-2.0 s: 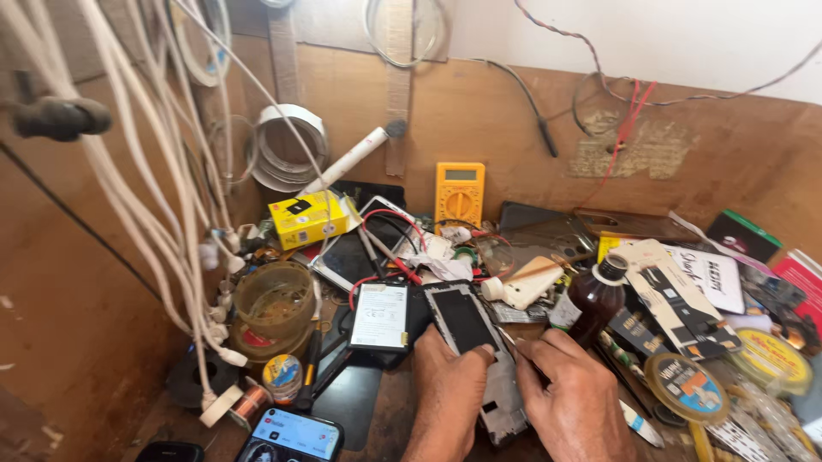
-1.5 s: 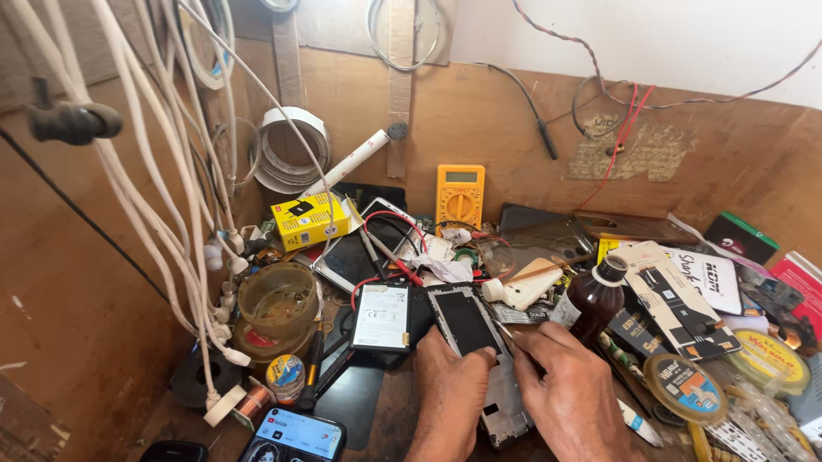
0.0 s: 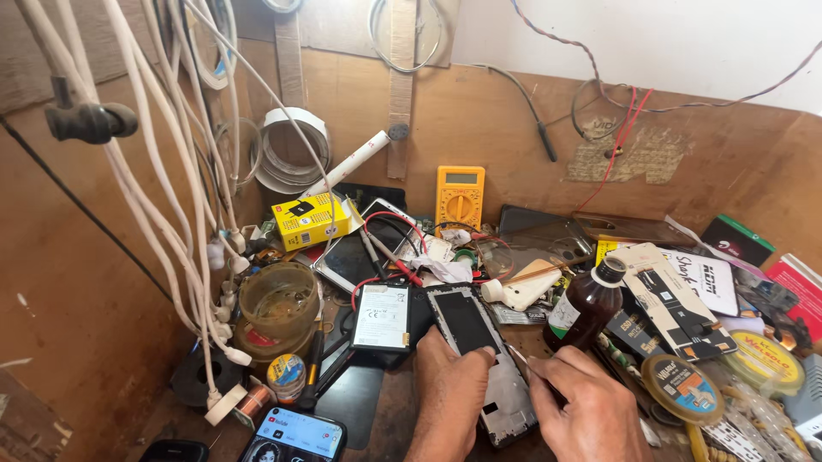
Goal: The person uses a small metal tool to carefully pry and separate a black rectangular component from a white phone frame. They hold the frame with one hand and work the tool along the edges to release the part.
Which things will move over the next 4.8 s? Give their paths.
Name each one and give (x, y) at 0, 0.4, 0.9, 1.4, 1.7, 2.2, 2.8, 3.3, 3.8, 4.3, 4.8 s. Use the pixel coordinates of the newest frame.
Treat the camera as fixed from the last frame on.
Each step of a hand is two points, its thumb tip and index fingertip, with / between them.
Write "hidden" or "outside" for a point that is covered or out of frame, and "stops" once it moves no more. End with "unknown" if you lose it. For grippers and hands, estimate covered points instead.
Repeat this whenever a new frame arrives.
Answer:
metal tweezers: (530, 367) (531, 371) (534, 379) (535, 380) (530, 371) (532, 376) (548, 401) (552, 407) (544, 396) (534, 377) (535, 377)
right hand: (536, 383)/(537, 362) (534, 382)/(536, 362) (539, 394)/(539, 372) (540, 397)/(538, 376) (536, 387)/(532, 367) (533, 387)/(536, 365) (552, 411)/(555, 391) (553, 404)/(550, 391) (557, 415)/(557, 392) (538, 389)/(540, 368) (537, 390)/(539, 365)

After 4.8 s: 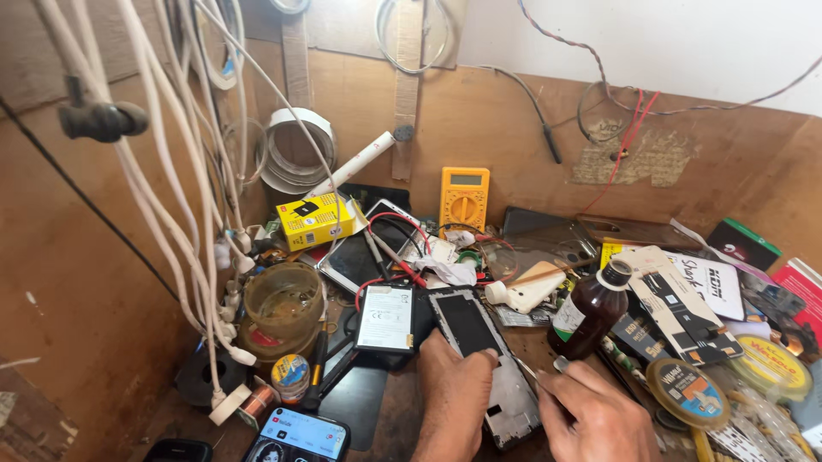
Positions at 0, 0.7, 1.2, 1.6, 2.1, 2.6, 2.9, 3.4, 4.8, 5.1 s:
metal tweezers: (538, 380) (532, 372) (520, 356) (522, 358) (505, 326) (530, 369) (529, 368) (522, 351) (505, 316) (537, 303)
left hand: (493, 350)/(483, 332) (493, 351)/(484, 326) (491, 357)/(481, 327) (493, 353)/(481, 325) (496, 354)/(482, 328) (493, 358)/(485, 333) (494, 355)/(479, 326) (496, 355)/(484, 331) (499, 361)/(478, 319) (501, 360)/(470, 313)
right hand: (540, 392)/(543, 367) (533, 387)/(533, 362) (523, 370)/(519, 349) (522, 369)/(524, 350) (507, 335)/(508, 325) (531, 384)/(534, 363) (529, 377)/(532, 361) (529, 364)/(527, 353) (509, 342)/(521, 326) (538, 313)/(549, 317)

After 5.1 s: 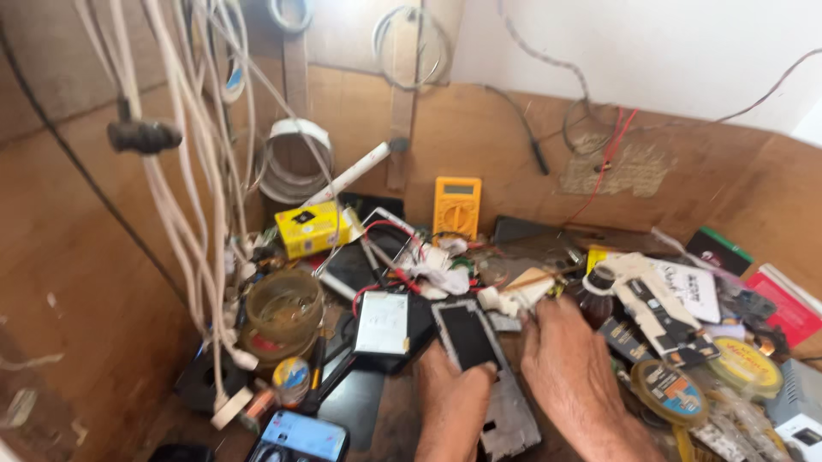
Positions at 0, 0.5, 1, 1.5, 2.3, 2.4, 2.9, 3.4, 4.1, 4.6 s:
metal tweezers: (527, 309) (550, 347) (504, 360) (555, 356) (544, 356) (533, 357) (519, 355) (572, 350) (522, 356) (548, 355)
left hand: (493, 364)/(462, 319) (488, 360)/(468, 325) (492, 366)/(470, 333) (489, 360)/(474, 338) (486, 359)/(474, 339) (486, 360)/(472, 339) (487, 359)/(467, 333) (486, 358)/(465, 338) (487, 360)/(471, 341) (488, 359)/(468, 344)
right hand: (528, 319)/(539, 322) (518, 347)/(525, 351) (523, 382)/(525, 356) (528, 358)/(534, 353) (505, 357)/(522, 353) (495, 359)/(513, 359) (509, 360)/(522, 357) (555, 349)/(567, 370) (508, 363)/(523, 360) (538, 364)/(549, 373)

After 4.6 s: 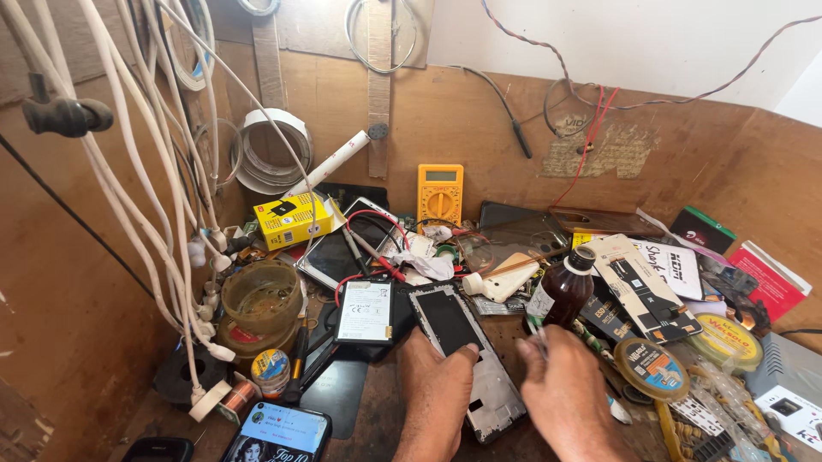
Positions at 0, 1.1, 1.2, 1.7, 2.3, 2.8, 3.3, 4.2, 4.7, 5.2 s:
metal tweezers: (537, 339) (540, 340) (534, 343) (514, 345) (516, 344) (557, 341) (550, 344) (544, 354) (557, 345) (537, 392)
left hand: (475, 344)/(456, 331) (476, 345)/(463, 331) (476, 344)/(458, 331) (478, 345)/(463, 329) (478, 344)/(461, 326) (478, 343)/(461, 318) (480, 341)/(468, 319) (478, 343)/(462, 324) (477, 341)/(454, 317) (471, 342)/(457, 335)
right hand: (527, 348)/(538, 356) (512, 344)/(519, 345) (503, 350)/(516, 349) (504, 351)/(515, 350) (507, 352)/(519, 348) (533, 337)/(545, 371) (506, 349)/(508, 362) (509, 364)/(516, 367) (530, 336)/(550, 355) (541, 404)/(542, 384)

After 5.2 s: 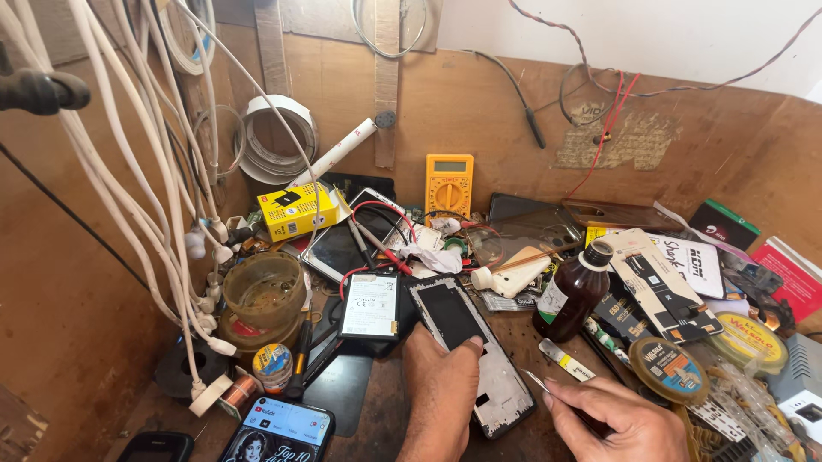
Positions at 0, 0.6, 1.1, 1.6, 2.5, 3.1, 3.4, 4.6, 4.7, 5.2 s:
metal tweezers: (546, 389) (529, 379) (542, 389) (532, 378) (538, 350) (530, 330) (540, 332) (544, 338) (543, 337) (561, 368)
left hand: (479, 337)/(464, 330) (481, 339)/(467, 322) (479, 341)/(464, 329) (479, 339)/(465, 325) (479, 338)/(461, 323) (481, 338)/(464, 325) (480, 337)/(463, 321) (485, 333)/(471, 310) (483, 331)/(466, 305) (482, 334)/(466, 312)
right hand: (550, 401)/(551, 381) (536, 392)/(535, 370) (544, 400)/(550, 378) (533, 390)/(536, 366) (539, 358)/(543, 346) (504, 336)/(497, 350) (513, 344)/(513, 346) (510, 344)/(516, 363) (507, 345)/(513, 362) (527, 380)/(532, 383)

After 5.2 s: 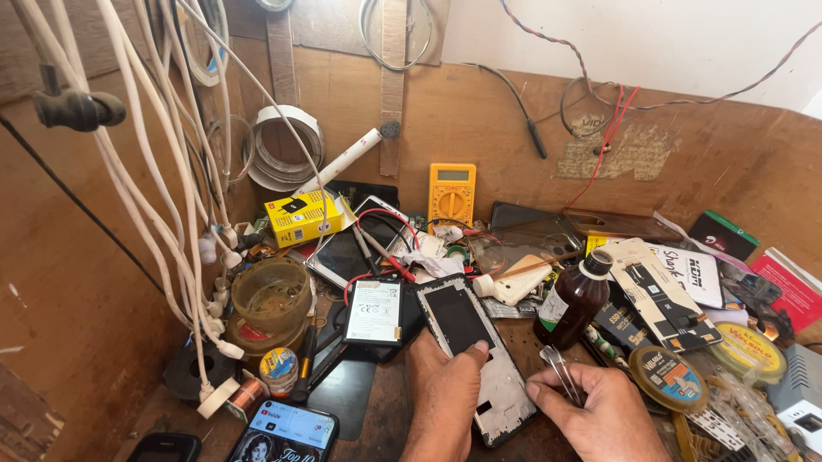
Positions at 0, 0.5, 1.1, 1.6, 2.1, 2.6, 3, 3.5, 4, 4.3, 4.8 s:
phone frame with black rectangular panel: (477, 355) (478, 361) (483, 363) (488, 365) stops
metal tweezers: (563, 376) (547, 365) (548, 362) (543, 350) (546, 351) (533, 335) (515, 308) (512, 302) (513, 304) (550, 351) (547, 350)
left hand: (484, 341)/(468, 319) (485, 345)/(463, 328) (488, 345)/(464, 319) (490, 354)/(474, 319) (492, 355)/(477, 317) (494, 358)/(484, 323) (494, 355)/(476, 319) (493, 354)/(478, 320) (494, 356)/(480, 324) (497, 357)/(483, 321) (496, 357)/(485, 318)
right hand: (529, 388)/(533, 391) (522, 374)/(529, 363) (521, 365)/(530, 354) (518, 355)/(529, 350) (518, 356)/(530, 347) (506, 336)/(516, 331) (500, 318)/(510, 312) (496, 309)/(504, 310) (496, 311)/(505, 310) (520, 355)/(534, 352) (516, 353)/(535, 354)

